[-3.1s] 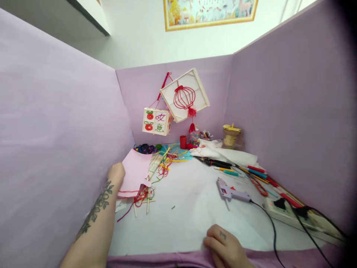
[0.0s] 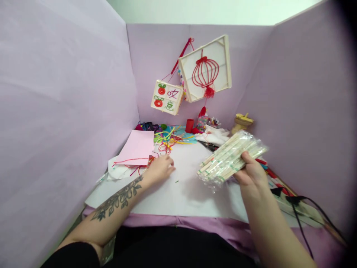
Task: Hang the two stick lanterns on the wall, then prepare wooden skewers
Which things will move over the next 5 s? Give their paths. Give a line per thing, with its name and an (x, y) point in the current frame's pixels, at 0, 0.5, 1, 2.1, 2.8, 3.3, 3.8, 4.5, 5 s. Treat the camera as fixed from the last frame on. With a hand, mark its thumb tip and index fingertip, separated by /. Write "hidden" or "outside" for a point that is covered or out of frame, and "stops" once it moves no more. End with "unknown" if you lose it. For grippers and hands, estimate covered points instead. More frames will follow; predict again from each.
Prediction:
bundle of wrapped wooden sticks: hidden hidden (239, 165) (227, 168) (194, 153) (187, 149) (202, 151) (206, 155) (201, 155)
clear plastic bag: hidden hidden (241, 166) (227, 169) (193, 152) (186, 145) (202, 147) (205, 155) (205, 148)
left hand: (172, 168)/(172, 166) (110, 182)/(115, 175) (141, 181)/(139, 183) (121, 198)/(125, 186) (194, 163)/(190, 155) (188, 159)/(185, 153) (198, 171)/(196, 155) (188, 169)/(188, 173) (194, 175)/(189, 158)

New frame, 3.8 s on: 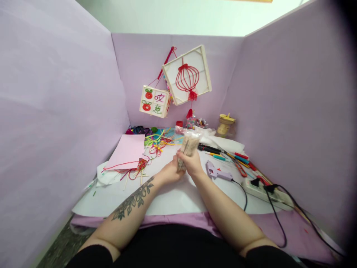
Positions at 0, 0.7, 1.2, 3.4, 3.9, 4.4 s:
bundle of wrapped wooden sticks: (188, 151) (192, 155) (187, 155) hidden (152, 142) (157, 145)
clear plastic bag: (189, 147) (192, 155) (192, 149) (174, 163) stops
left hand: (185, 171)/(183, 155) (176, 169)/(177, 173) (182, 175)/(178, 159) unknown
right hand: (178, 153)/(181, 148) (198, 144)/(198, 146) (188, 147)/(190, 146) unknown

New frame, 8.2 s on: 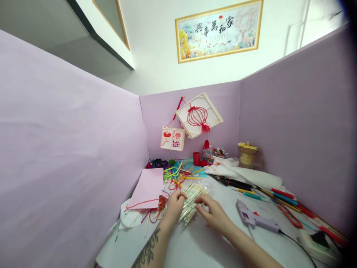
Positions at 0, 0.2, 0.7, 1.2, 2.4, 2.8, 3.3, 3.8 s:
bundle of wrapped wooden sticks: (191, 201) (192, 198) (191, 200) (187, 198) (221, 196) (219, 197) (215, 196) (203, 200)
clear plastic bag: (198, 201) (198, 201) (209, 202) (207, 201) (198, 203) stops
left hand: (183, 197)/(186, 198) (183, 199)/(188, 200) (197, 218)/(191, 196) (192, 211)/(185, 194) (181, 198)/(178, 193) (174, 185)/(170, 181) (187, 188)/(188, 186) (218, 226)/(217, 206)
right hand: (195, 204)/(195, 206) (196, 205)/(195, 205) (212, 189)/(211, 189) (209, 193)/(210, 191) (217, 189)/(214, 181) (217, 190)/(213, 182) (206, 198)/(206, 193) (203, 217)/(196, 189)

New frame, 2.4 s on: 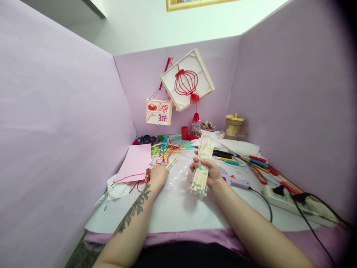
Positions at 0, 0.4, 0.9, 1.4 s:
bundle of wrapped wooden sticks: (202, 167) (201, 168) (197, 167) (186, 172)
left hand: (166, 172)/(164, 167) (159, 161)/(155, 157) (169, 162)/(171, 160) (197, 192)/(198, 176)
right hand: (200, 161)/(197, 154) (199, 162)/(196, 155) (187, 170)/(189, 165) (183, 187)/(179, 163)

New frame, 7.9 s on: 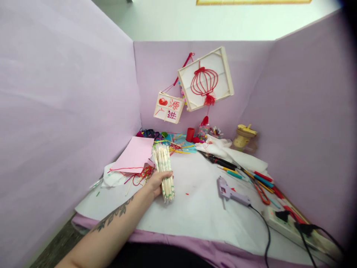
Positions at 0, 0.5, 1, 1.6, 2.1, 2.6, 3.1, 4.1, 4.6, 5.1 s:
bundle of wrapped wooden sticks: (164, 173) (176, 166) (192, 162) (156, 174) (150, 146) (155, 151) (154, 154) stops
thin clear chopstick wrapper: hidden hidden hidden (189, 176) (192, 177) (192, 175) (191, 164) (173, 162) (187, 165) (155, 141)
wooden chopstick: hidden hidden hidden (190, 178) (191, 178) (191, 175) (192, 163) (173, 161) (198, 160) (222, 149)
wooden chopstick: hidden hidden hidden (189, 177) (193, 177) (193, 175) (192, 164) (174, 162) (197, 162) (222, 151)
left hand: (172, 175)/(171, 173) (175, 173)/(170, 168) (187, 174)/(183, 170) (183, 180)/(180, 176) (154, 151)/(154, 144) (164, 152)/(162, 146) (182, 175)/(182, 183) (176, 163)/(181, 166) (178, 170)/(179, 173) (153, 150)/(156, 154)

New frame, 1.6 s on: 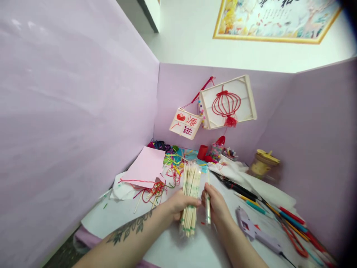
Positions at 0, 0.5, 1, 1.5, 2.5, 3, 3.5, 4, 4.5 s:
bundle of wrapped wooden sticks: (190, 198) (170, 160) (174, 166) (181, 171) stops
thin clear chopstick wrapper: (208, 201) (211, 203) (212, 200) (211, 186) (192, 181) (206, 187) (173, 155) (205, 193) (226, 187)
wooden chopstick: (207, 203) (208, 202) (209, 199) (209, 185) (189, 180) (216, 183) (245, 174) (207, 217) (207, 217)
wooden chopstick: (209, 203) (213, 203) (215, 200) (212, 187) (193, 181) (219, 186) (248, 178) (209, 220) (209, 220)
left hand: (202, 205)/(199, 199) (169, 165)/(170, 157) (179, 167)/(176, 160) (200, 198)/(198, 207) (196, 183)/(200, 187) (195, 191)/(195, 195) (169, 164)/(171, 168) (203, 193)/(202, 201) (168, 172)/(167, 169)
right hand: (205, 182)/(207, 192) (205, 183)/(205, 188) (212, 181)/(206, 184) (214, 181)/(207, 180) (192, 191)/(188, 195) (234, 178)/(231, 178) (263, 181)/(255, 182) (210, 185)/(206, 189) (225, 178)/(221, 186)

